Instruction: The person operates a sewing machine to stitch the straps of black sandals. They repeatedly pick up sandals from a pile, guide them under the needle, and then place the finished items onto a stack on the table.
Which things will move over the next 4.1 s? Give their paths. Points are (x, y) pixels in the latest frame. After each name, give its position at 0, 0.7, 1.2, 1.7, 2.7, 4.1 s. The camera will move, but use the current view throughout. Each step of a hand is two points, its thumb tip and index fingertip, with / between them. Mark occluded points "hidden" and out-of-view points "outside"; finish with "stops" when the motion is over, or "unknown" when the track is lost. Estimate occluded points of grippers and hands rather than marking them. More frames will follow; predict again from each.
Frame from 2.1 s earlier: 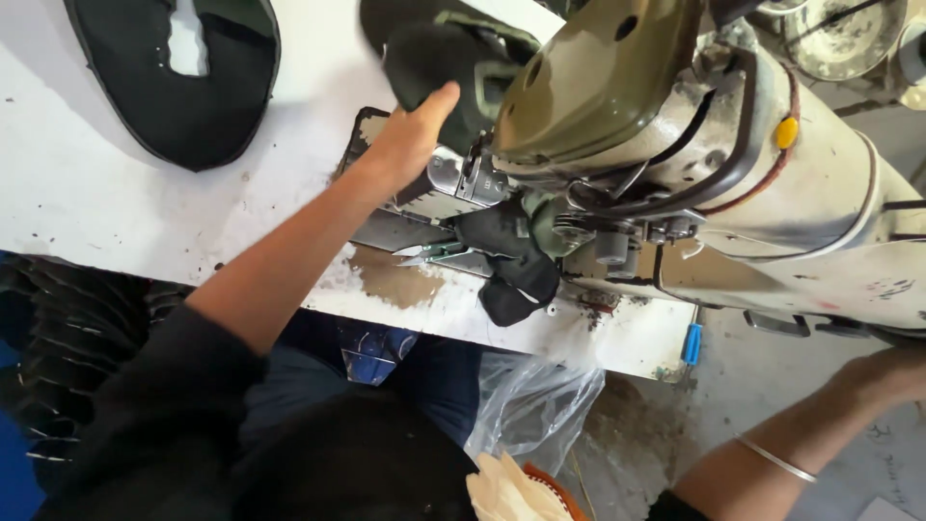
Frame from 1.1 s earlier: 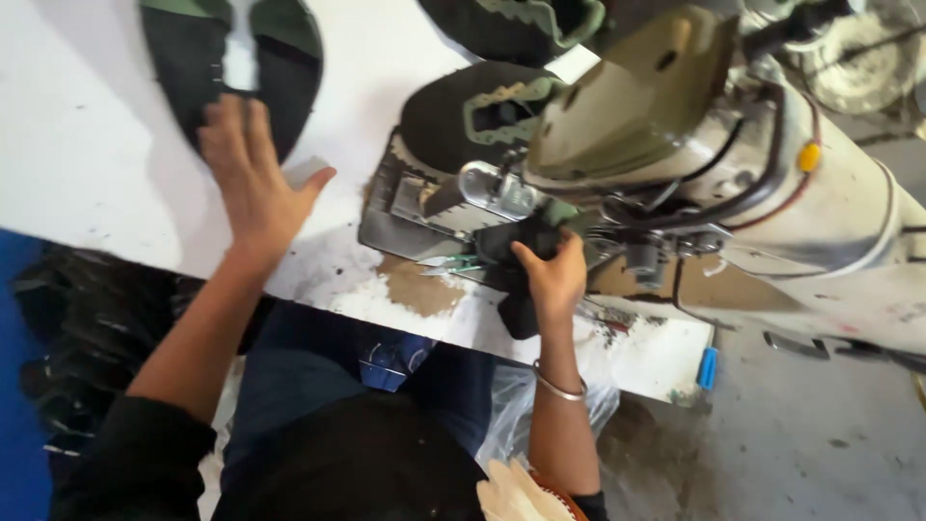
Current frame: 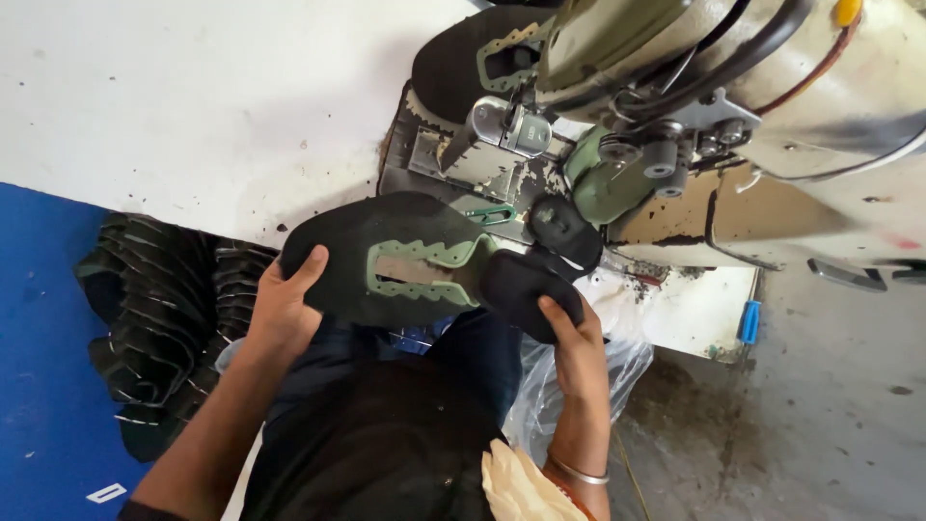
black and green shoe upper: (383, 260) (400, 283) (404, 286) (405, 285) (493, 181) (479, 140)
black padded shoe tongue: (530, 295) (460, 302) (455, 306) (454, 305) (543, 208) (539, 154)
left hand: (318, 251)/(325, 239) (356, 276)/(388, 265) (362, 283)/(394, 276) (367, 285)/(393, 272) (461, 164)/(470, 146) (487, 179)/(485, 163)
right hand: (544, 301)/(539, 282) (482, 309)/(469, 292) (474, 300)/(461, 276) (469, 296)/(457, 271) (599, 202)/(562, 185) (730, 255)/(761, 268)

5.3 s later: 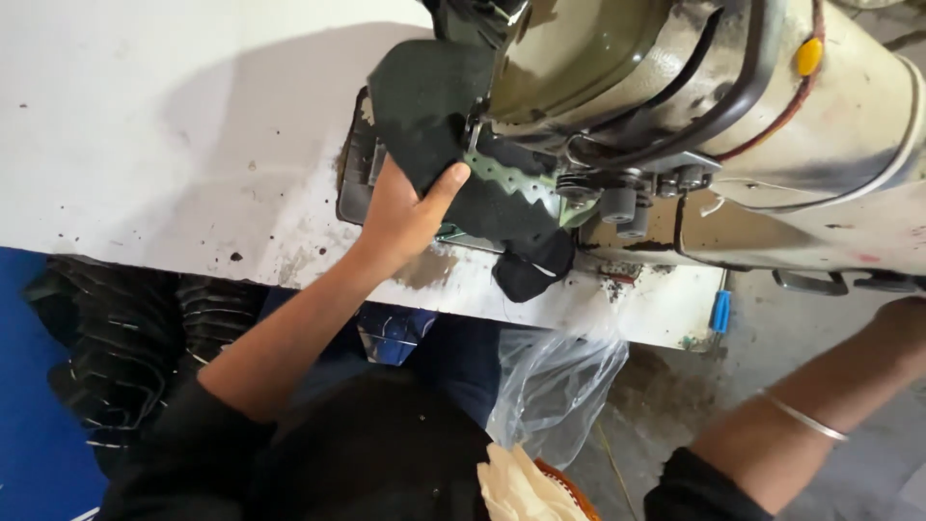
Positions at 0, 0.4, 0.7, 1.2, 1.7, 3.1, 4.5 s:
black and green shoe upper: (456, 145) (465, 138) (439, 61) (448, 21) outside hidden hidden
stack of nested shoe uppers: hidden hidden hidden hidden hidden (157, 418) (192, 396)
left hand: (459, 165)/(440, 124) (444, 131)/(452, 126) (438, 97)/(431, 81) (418, 35)/(397, 24) outside (253, 407)/(237, 392) (211, 380)/(208, 379)

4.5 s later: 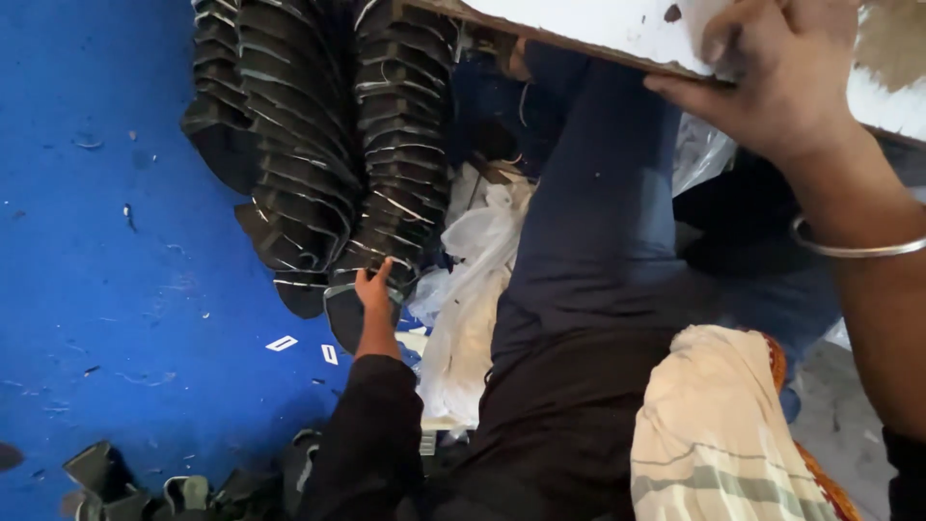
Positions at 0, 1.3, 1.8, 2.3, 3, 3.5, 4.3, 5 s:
stack of nested shoe uppers: (376, 275) (361, 278) (425, 41) outside outside stops
stack of nested shoe uppers: (402, 159) (402, 159) (402, 159) (402, 159) (391, 206) (400, 194) (381, 184) (646, 24)
left hand: (390, 258)/(379, 254) (400, 301)/(376, 291) (612, 102)/(466, 11) unknown
right hand: (699, 88)/(738, 60) (644, 87)/(709, 47) outside outside (575, 81)/(598, 59) (577, 60)/(595, 49) (587, 5)/outside outside

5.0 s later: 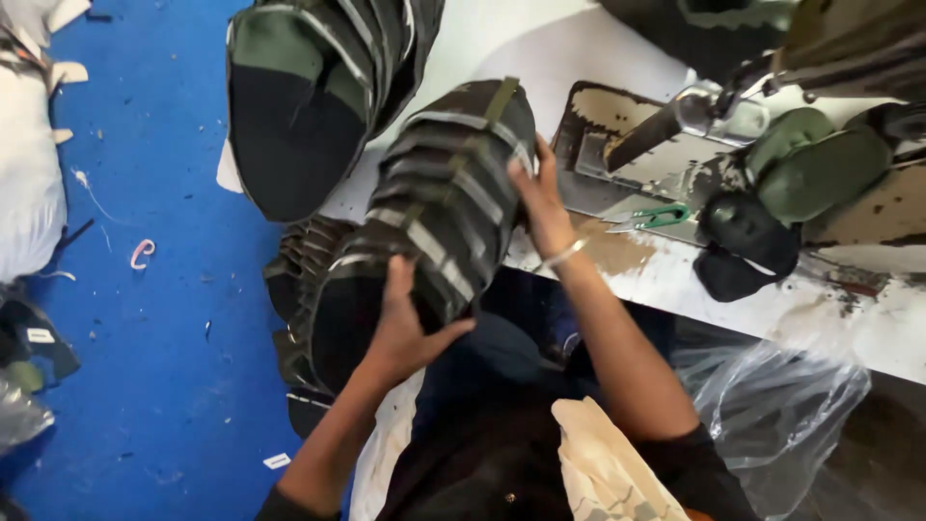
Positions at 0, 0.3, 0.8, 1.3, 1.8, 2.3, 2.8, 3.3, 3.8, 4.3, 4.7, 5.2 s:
stack of nested shoe uppers: (427, 224) (456, 165) (452, 86) (396, 102) (396, 102) (396, 102) (396, 102) (396, 102) (501, 20) (501, 18) (500, 11) (451, 57)
stack of nested shoe uppers: (370, 289) (370, 289) (370, 289) (370, 289) (375, 288) (379, 287) (300, 297) (429, 279) (363, 288) (371, 255) (278, 171) (263, 174)
left hand: (464, 324)/(403, 250) (509, 209)/(466, 136) (434, 228)/(416, 198) (416, 327)/(405, 316) (434, 273)/(423, 251) (414, 277)/(403, 288) (340, 336)/(331, 328) (494, 262)/(416, 240) (417, 294)/(344, 279) (416, 262)/(342, 249) (353, 118)/(286, 89) (368, 118)/(301, 63)
right hand: (503, 176)/(524, 139) (552, 105)/(539, 99) (516, 181)/(519, 182) (411, 257)/(426, 251) (404, 233)/(417, 223) (406, 232)/(420, 222) (378, 310)/(380, 257) (496, 194)/(466, 177) (524, 180)/(532, 144) (517, 160)/(561, 121) (516, 154)/(559, 117) (478, 188)/(535, 123)

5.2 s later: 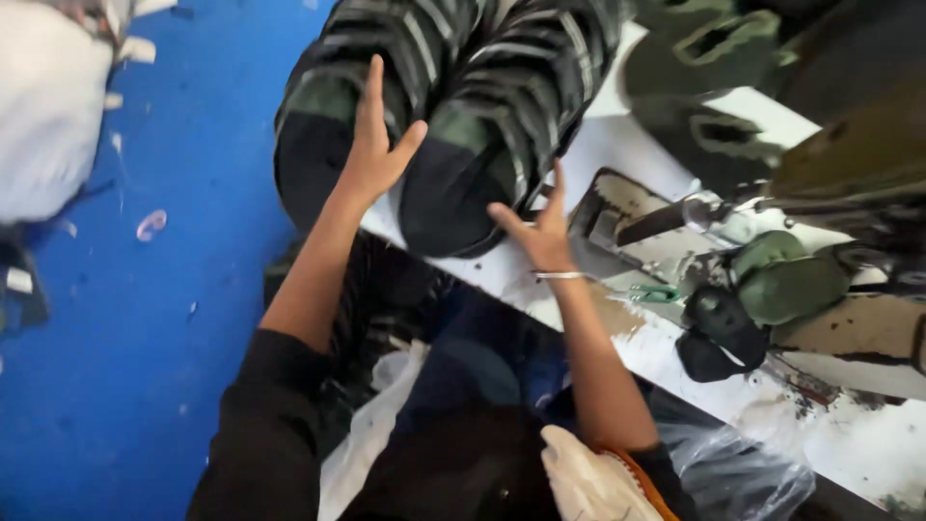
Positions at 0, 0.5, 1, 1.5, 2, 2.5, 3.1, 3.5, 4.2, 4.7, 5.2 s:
black and green shoe upper: (456, 181) (456, 181) (456, 181) (456, 181) (456, 181) (421, 170) (459, 244) (513, 309) (525, 317) (532, 320) (537, 323)
black padded shoe tongue: (723, 321) (723, 321) (723, 321) (665, 295) (678, 318) (660, 344) (674, 391) (626, 383) (570, 368) stops
left hand: (417, 128)/(376, 67) (373, 408)/(371, 395) (388, 363)/(390, 344) (473, 336)/(484, 329) (460, 312)/(462, 302) (395, 240)/(390, 200) (417, 239)/(414, 225) (466, 288)/(474, 279) (497, 305)/(518, 304) (504, 316)/(519, 308) (512, 315)/(523, 305)
right hand: (495, 214)/(559, 171) (524, 285)/(526, 279) (631, 353)/(632, 347) (693, 304)/(732, 295) (694, 317)/(714, 314) (682, 337)/(694, 330) (696, 398)/(689, 364) (646, 372)/(648, 355) (596, 352)/(588, 335) (592, 343)/(579, 327) (608, 340)/(585, 326)

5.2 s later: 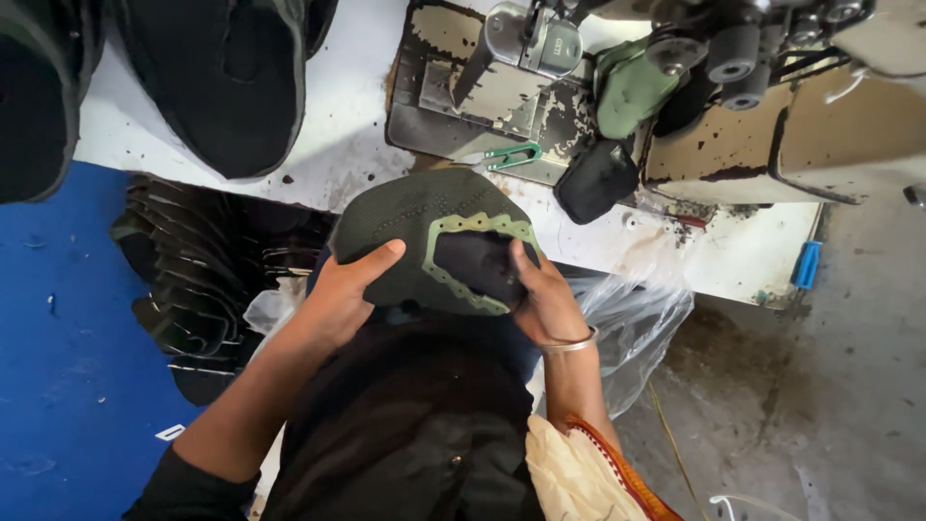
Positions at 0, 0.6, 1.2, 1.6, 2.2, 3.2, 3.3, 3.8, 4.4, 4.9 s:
black and green shoe upper: (431, 243) (493, 108) (487, 84) (485, 80) (490, 82) (513, 55) (509, 47) outside outside outside
black padded shoe tongue: (482, 263) (554, 161) (545, 129) (545, 112) (553, 110) hidden hidden outside outside outside
left hand: (396, 246)/(409, 225) (466, 105)/(469, 73) (485, 123)/(481, 83) (486, 119)/(482, 100) (487, 110)/(476, 81) (493, 61)/(486, 43) (484, 31)/(484, 21) outside outside (327, 160)/(293, 132)
right hand: (516, 244)/(490, 227) (633, 120)/(589, 107) (644, 130)/(632, 117) (842, 208)/(884, 212) (877, 210)/(880, 210) unknown

